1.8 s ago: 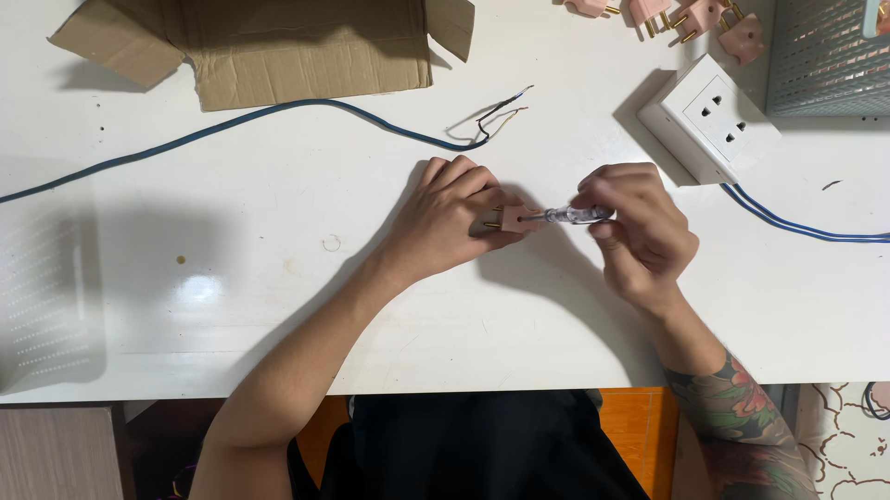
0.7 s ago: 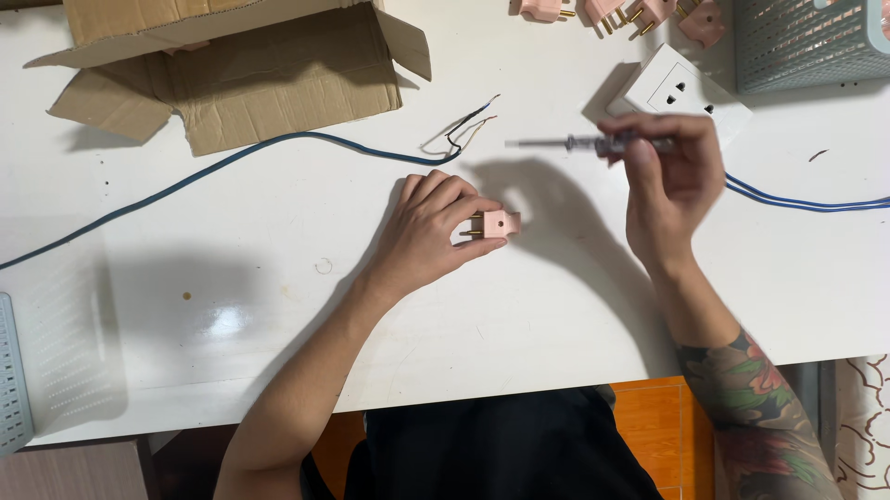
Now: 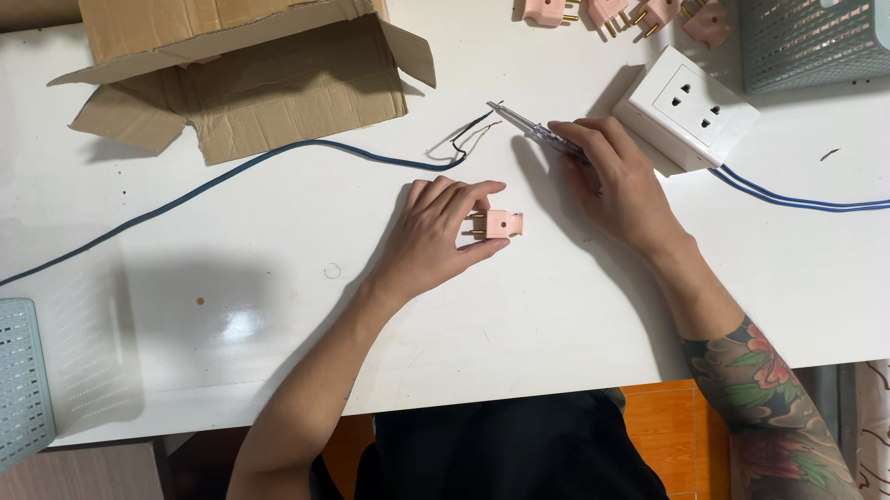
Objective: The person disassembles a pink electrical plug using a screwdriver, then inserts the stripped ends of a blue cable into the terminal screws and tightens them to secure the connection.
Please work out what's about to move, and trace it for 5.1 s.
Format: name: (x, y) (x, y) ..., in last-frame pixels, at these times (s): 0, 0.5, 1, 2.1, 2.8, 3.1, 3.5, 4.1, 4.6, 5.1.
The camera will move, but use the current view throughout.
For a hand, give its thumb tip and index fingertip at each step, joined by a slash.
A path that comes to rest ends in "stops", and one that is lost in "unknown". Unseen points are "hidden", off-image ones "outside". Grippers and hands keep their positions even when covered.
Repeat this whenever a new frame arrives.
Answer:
clear-handled tester screwdriver: (542, 133) (540, 133) (540, 133) (603, 160) (556, 210) (558, 217) (559, 223) (559, 226) (550, 221) (546, 223)
left hand: (503, 240)/(503, 188) (489, 247)/(496, 183) (487, 243)/(494, 179) (485, 232)/(495, 206) (500, 242)/(489, 217) (502, 243)/(493, 216) (502, 244)/(494, 219) (502, 243)/(494, 220) (501, 238)/(496, 221) (504, 244)/(501, 219)
right hand: (568, 158)/(557, 125) (502, 244)/(509, 206) (502, 239)/(506, 211) (644, 155)/(633, 137) (567, 217)/(564, 195) (559, 228)/(569, 202) (548, 241)/(572, 210) (546, 244)/(572, 213) (560, 238)/(568, 214) (563, 245)/(562, 219)

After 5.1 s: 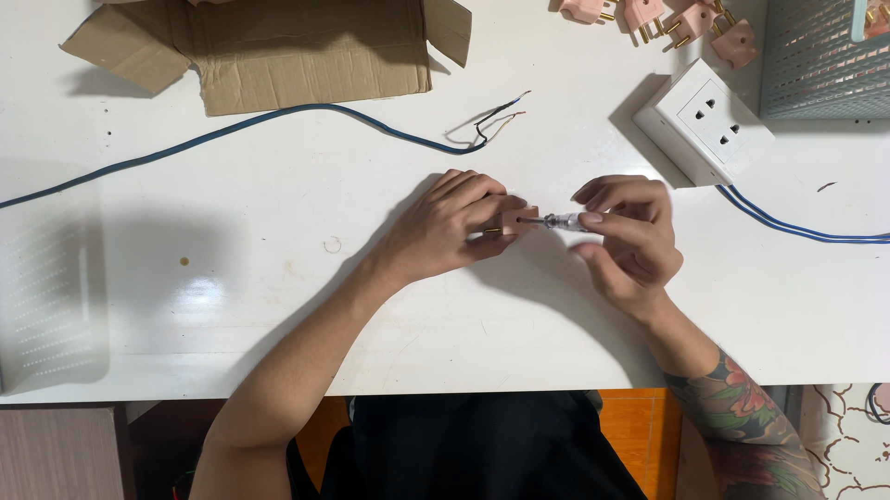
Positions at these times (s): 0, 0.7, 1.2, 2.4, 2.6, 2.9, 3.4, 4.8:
clear-handled tester screwdriver: (563, 221) (576, 211) (686, 180) hidden hidden (672, 243) stops
pink plug body with brass prongs: (515, 221) (515, 219) (517, 214) (518, 205) (518, 202) (519, 205) (519, 207) (569, 165)
left hand: (517, 237)/(518, 211) (511, 234)/(513, 210) (505, 223)/(514, 202) (515, 228)/(513, 181) (509, 226)/(509, 177) (508, 224)/(515, 185) (510, 222)/(517, 190) (508, 216)/(509, 176)
right hand: (581, 244)/(585, 218) (598, 224)/(603, 179) (702, 181)/(713, 181) (532, 213)/(538, 190) (526, 218)/(541, 177) (510, 224)/(550, 195) (510, 223)/(546, 206) (562, 172)/(590, 175)

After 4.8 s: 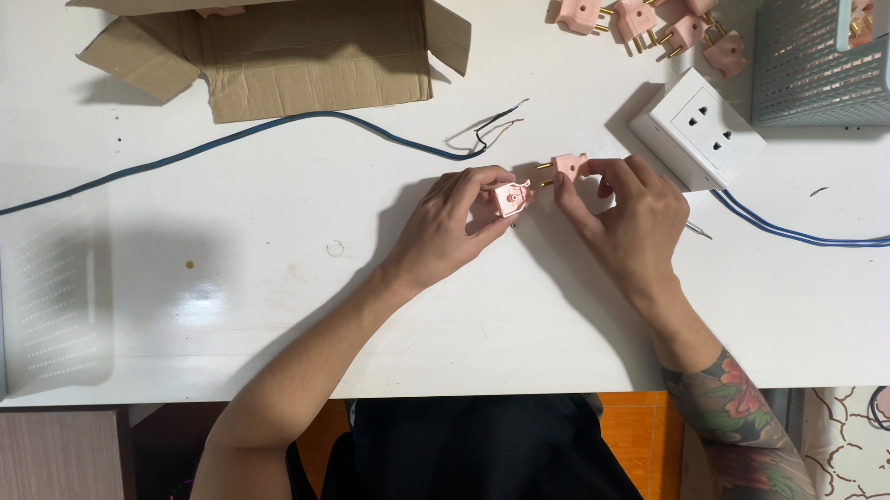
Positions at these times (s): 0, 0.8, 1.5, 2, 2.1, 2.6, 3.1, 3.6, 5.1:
clear-handled tester screwdriver: (691, 225) (691, 225) hidden hidden hidden hidden hidden (653, 181) (603, 204)
pink plug body with brass prongs: (567, 168) (557, 172) (555, 175) (525, 207) (525, 212) (526, 216) (519, 221) (508, 266) (501, 266)
pink plug cover half: (512, 199) (497, 190) (496, 183) stops
small metal screw: hidden hidden hidden hidden hidden hidden hidden (524, 208) (529, 178)
tiny metal nut: hidden (514, 225) (514, 225) (514, 225) (514, 225) (514, 225) (514, 225) (514, 225) (525, 183)
left hand: (508, 218)/(509, 179) (502, 207)/(500, 179) (495, 199)/(500, 175) (521, 223)/(531, 192) (520, 223)/(526, 205) (519, 222)/(522, 202) (518, 234)/(526, 208) (506, 279)/(502, 257) (506, 274)/(488, 262)
right hand: (561, 176)/(588, 178) (550, 184)/(586, 176) (567, 190)/(572, 165) (540, 218)/(544, 197) (535, 220)/(542, 204) (542, 208)/(545, 209) (549, 214)/(545, 190) (626, 166)/(618, 151) (602, 221)/(592, 198)

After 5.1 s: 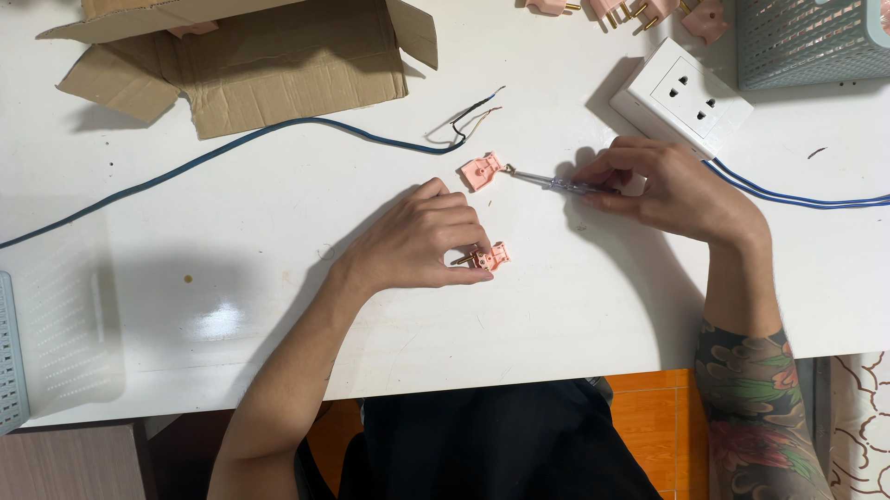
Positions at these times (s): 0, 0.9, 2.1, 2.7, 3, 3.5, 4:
clear-handled tester screwdriver: (567, 185) (566, 229) (541, 248) (526, 257) (529, 246) stops
small metal screw: (510, 167) (507, 143) stops
left hand: (493, 264)/(475, 254) (497, 265)/(460, 239) (496, 261)/(467, 237) stops
right hand: (589, 204)/(577, 181) (579, 237)/(567, 223) (529, 266)/(529, 244) (520, 270)/(523, 260) (543, 269)/(534, 252) (568, 247)/(545, 239) (551, 257)/(543, 254)

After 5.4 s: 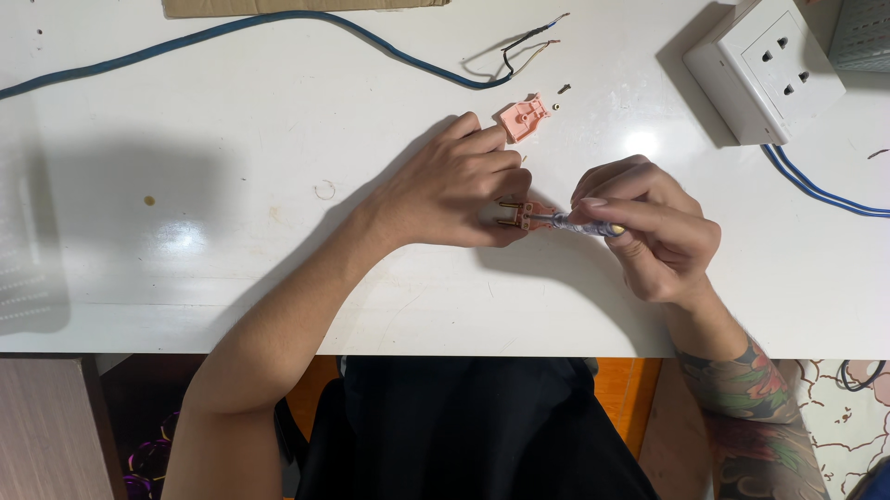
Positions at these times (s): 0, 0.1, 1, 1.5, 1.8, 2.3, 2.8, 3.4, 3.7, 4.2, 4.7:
clear-handled tester screwdriver: (577, 224) (577, 223) hidden hidden (674, 170) (674, 170) (683, 154) (695, 133) (648, 180) (609, 187) (614, 188)
small pink cable clamp: hidden hidden (531, 214) (530, 211) (533, 212) (533, 211) (596, 129) stops
left hand: (540, 233)/(498, 197) (540, 234)/(499, 199) (525, 224)/(494, 194) (531, 230)/(505, 192) (529, 233)/(502, 192) (524, 218)/(497, 193) (526, 215)/(501, 193) (528, 215)/(502, 193) (527, 227)/(504, 187) stops
right hand: (617, 230)/(589, 206) (617, 235)/(585, 208) (567, 191)/(569, 182) (549, 224)/(543, 193) (534, 228)/(523, 193) (536, 228)/(547, 201) (593, 131)/(608, 123) (676, 132)/(681, 88) (672, 216)/(661, 198) (650, 186)/(618, 152) (658, 193)/(634, 126)

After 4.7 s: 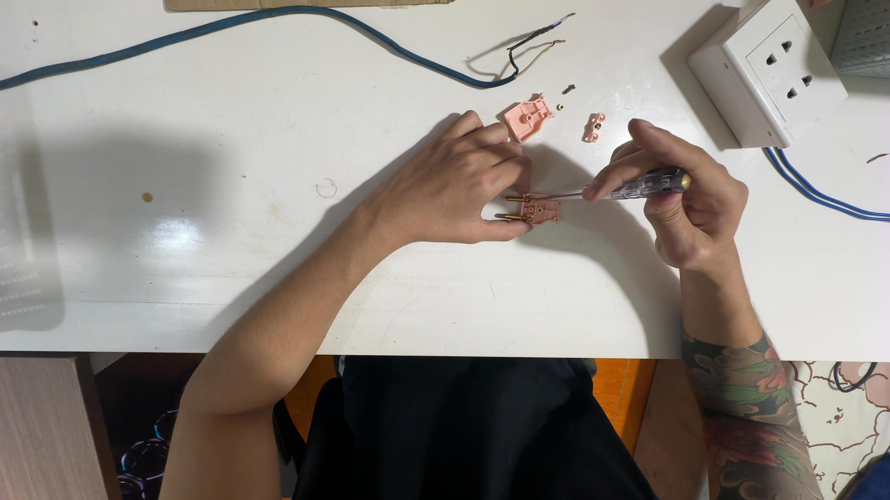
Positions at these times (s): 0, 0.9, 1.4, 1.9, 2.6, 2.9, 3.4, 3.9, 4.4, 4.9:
clear-handled tester screwdriver: (619, 189) (606, 200) (603, 203) (598, 209) (581, 213) (588, 204) (586, 205) (596, 202) (591, 207) (598, 221)
left hand: (527, 225)/(499, 191) (525, 224)/(512, 192) (529, 226)/(505, 186) (530, 229)/(507, 192) (529, 227)/(514, 189) (529, 227)/(513, 191) (534, 227)/(519, 190) (546, 223)/(503, 190) (543, 231)/(492, 190) (535, 225)/(502, 187)
right hand: (664, 194)/(639, 126) (646, 211)/(621, 151) (643, 218)/(618, 156) (624, 231)/(609, 209) (594, 240)/(594, 215) (619, 209)/(612, 193) (619, 244)/(604, 209) (643, 210)/(618, 186) (607, 225)/(631, 171) (591, 251)/(629, 210)

